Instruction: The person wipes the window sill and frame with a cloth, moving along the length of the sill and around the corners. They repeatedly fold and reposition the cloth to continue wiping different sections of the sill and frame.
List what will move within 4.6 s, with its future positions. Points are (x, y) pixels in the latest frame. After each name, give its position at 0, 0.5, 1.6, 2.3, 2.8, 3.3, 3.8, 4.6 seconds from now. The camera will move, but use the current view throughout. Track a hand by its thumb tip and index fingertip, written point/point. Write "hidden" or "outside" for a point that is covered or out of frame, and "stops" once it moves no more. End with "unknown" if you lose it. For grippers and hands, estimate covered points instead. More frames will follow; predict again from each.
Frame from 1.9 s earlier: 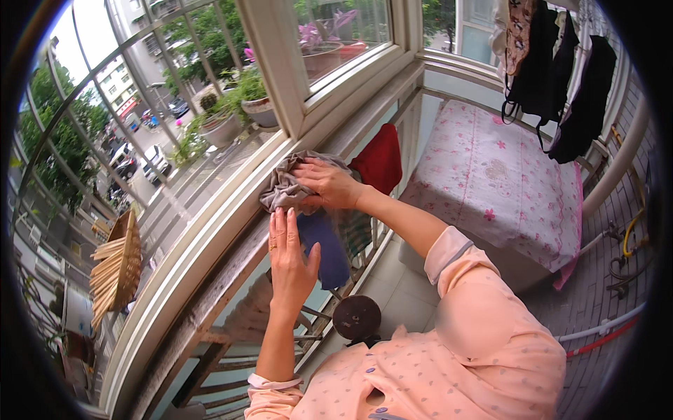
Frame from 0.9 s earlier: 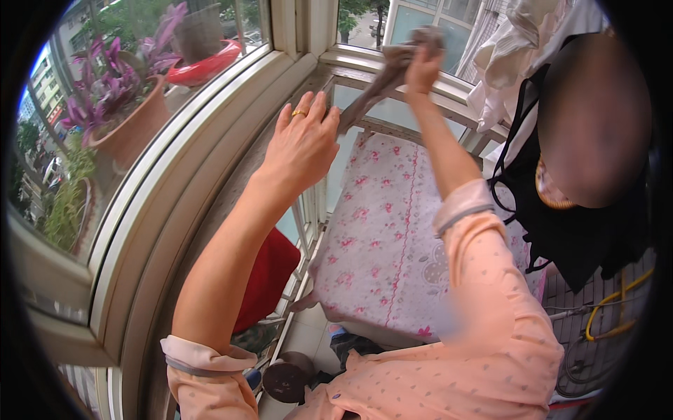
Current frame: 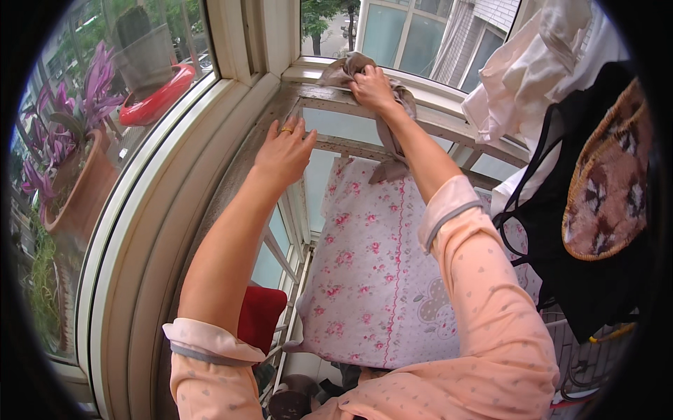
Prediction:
grey-brown cleaning cloth: (363, 79) (461, 103) (383, 98) (450, 114) (317, 85) (284, 43) (285, 74) (165, 309)
left hand: (301, 160)/(310, 132) (309, 153)/(313, 125) (307, 136)/(307, 119) (318, 135)/(312, 131) (306, 113)/(296, 88) (279, 98)/(261, 72) (275, 119)/(271, 86) (150, 326)/(112, 273)
right hand: (354, 82)/(360, 80) (465, 92)/(466, 95) (392, 89)/(395, 84) (456, 104)/(457, 103) (296, 83)/(298, 83) outside (274, 88)/(278, 70) (177, 311)/(153, 293)

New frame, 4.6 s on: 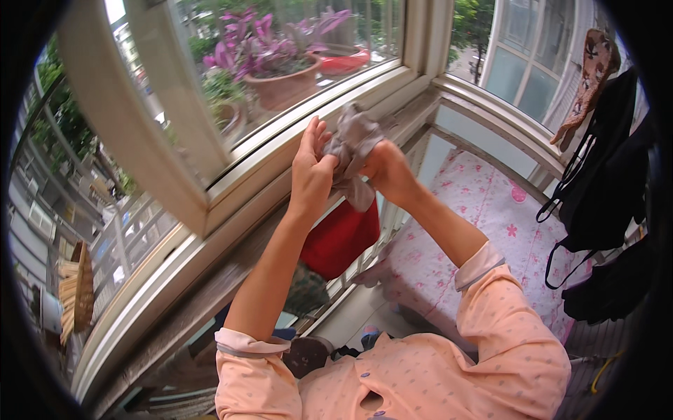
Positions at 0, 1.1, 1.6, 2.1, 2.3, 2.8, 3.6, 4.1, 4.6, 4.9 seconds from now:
grey-brown cleaning cloth: (352, 147) (104, 266) (166, 325) (160, 329) (159, 329) (216, 286) (196, 299) (121, 372) stops
left hand: (332, 153)/(319, 119) (74, 278)/(76, 272) (126, 318)/(118, 300) (111, 317)/(113, 312) (113, 318)/(115, 314) (189, 257)/(179, 250) (160, 290)/(146, 275) (84, 365)/(86, 361) stops
right hand: (370, 143)/(349, 137) (138, 202)/(107, 183) (145, 330)/(123, 301) (131, 335)/(118, 308) (134, 338)/(123, 308) (190, 282)/(180, 243) (168, 304)/(152, 275) (108, 384)/(86, 358) stops

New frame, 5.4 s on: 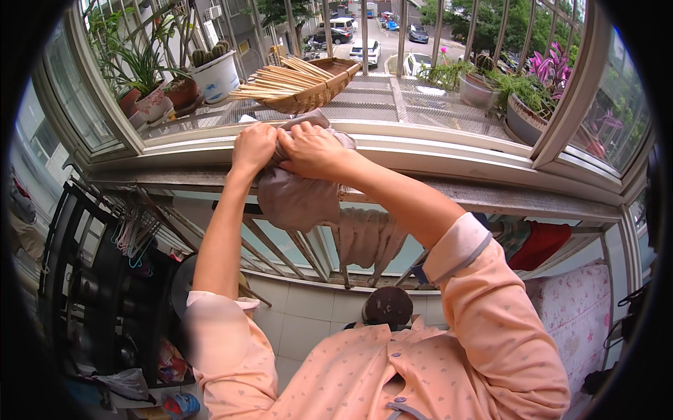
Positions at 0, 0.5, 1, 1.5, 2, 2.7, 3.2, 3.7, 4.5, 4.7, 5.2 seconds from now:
grey-brown cleaning cloth: (301, 176) (377, 185) (374, 189) (305, 173) (184, 176) (191, 178) (195, 174) (227, 169) (355, 165) (383, 159) (428, 165)
left hand: (272, 128)/(271, 134) (355, 132)/(345, 136) (354, 133)/(346, 133) (263, 130)/(259, 138) (158, 138)/(159, 145) (170, 139)/(171, 144) (181, 140)/(178, 144) (223, 133)/(214, 140) (325, 156)/(333, 132) (357, 152)/(367, 134) (419, 139)/(420, 131)
right hand: (283, 165)/(284, 132) (364, 168)/(369, 135) (365, 168)/(368, 134) (272, 163)/(276, 131) (160, 171)/(162, 145) (179, 165)/(176, 145) (188, 160)/(184, 150) (232, 158)/(232, 149) (387, 139)/(382, 130) (420, 141)/(415, 133) (442, 175)/(469, 155)

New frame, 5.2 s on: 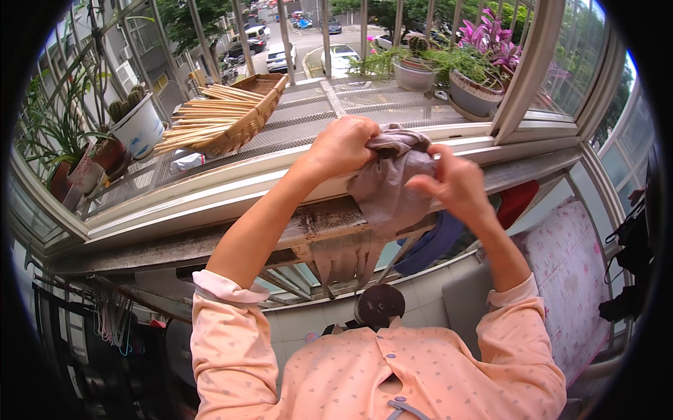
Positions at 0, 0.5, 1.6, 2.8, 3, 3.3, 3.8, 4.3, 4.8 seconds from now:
grey-brown cleaning cloth: (391, 173) (411, 103) (428, 138) (124, 207) (126, 205) (127, 203) (172, 189) (312, 154) (428, 132)
left hand: (374, 148)/(373, 138) (328, 83)/(350, 73) (415, 162)/(406, 139) (102, 213)/(105, 218) (101, 215)/(104, 219) (104, 216)/(104, 216) (158, 194)/(157, 199) (296, 183)/(292, 162) (429, 171)/(426, 143)
right hand: (409, 182)/(431, 151) (488, 110)/(471, 90) (437, 136)/(444, 131) (124, 244)/(122, 218) (118, 242)/(119, 219) (119, 240)/(124, 224) (172, 213)/(191, 194) (337, 155)/(359, 147) (460, 131)/(470, 135)

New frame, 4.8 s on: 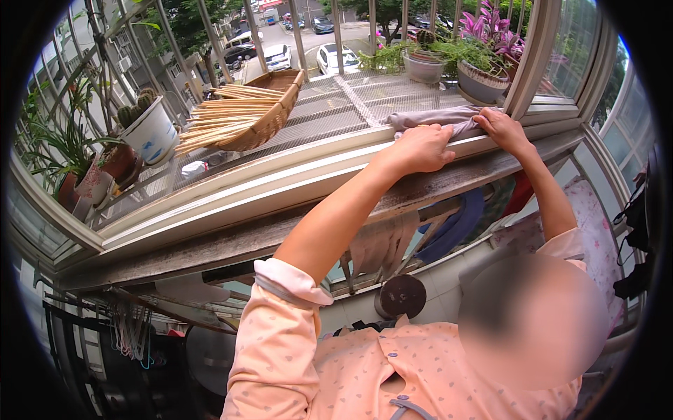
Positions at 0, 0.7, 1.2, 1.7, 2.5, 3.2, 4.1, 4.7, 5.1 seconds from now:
grey-brown cleaning cloth: (447, 120) (444, 119) (345, 130) (275, 155) (218, 133) (178, 129) (238, 202) (412, 161) (320, 190)
left hand: (453, 156)/(446, 130) (454, 139)/(438, 139) (340, 156)/(335, 156) (256, 178)/(258, 168) (181, 158)/(174, 142) (110, 143)/(106, 140) (188, 231)/(194, 208) (378, 178)/(393, 162) (265, 191)/(283, 179)
right hand: (475, 117)/(483, 121) (460, 114)/(475, 123) (359, 135)/(383, 144) (292, 160)/(321, 160) (187, 59)/(211, 61) (225, 11)/(229, 27) (332, 186)/(342, 170) (480, 124)/(486, 128) (361, 178)/(368, 152)

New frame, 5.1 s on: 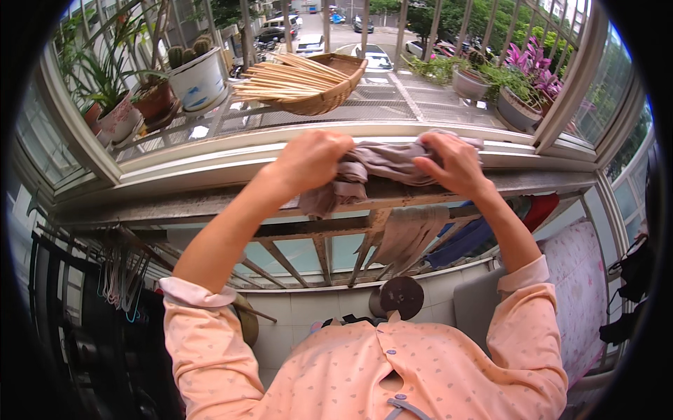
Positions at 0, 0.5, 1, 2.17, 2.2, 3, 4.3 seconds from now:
grey-brown cleaning cloth: (379, 165) (176, 183) (159, 183) (189, 179) (193, 179) (301, 168) (215, 165)
left hand: (327, 153)/(345, 147) (122, 162)/(128, 155) (121, 166)/(120, 164) (166, 162)/(160, 163) (176, 162)/(169, 161) (266, 172)/(254, 145) (181, 154)/(181, 153)
right hand: (417, 162)/(425, 142) (207, 193)/(197, 161) (186, 198)/(166, 173) (217, 181)/(195, 164) (224, 180)/(202, 163) (351, 157)/(341, 145) (224, 171)/(229, 141)

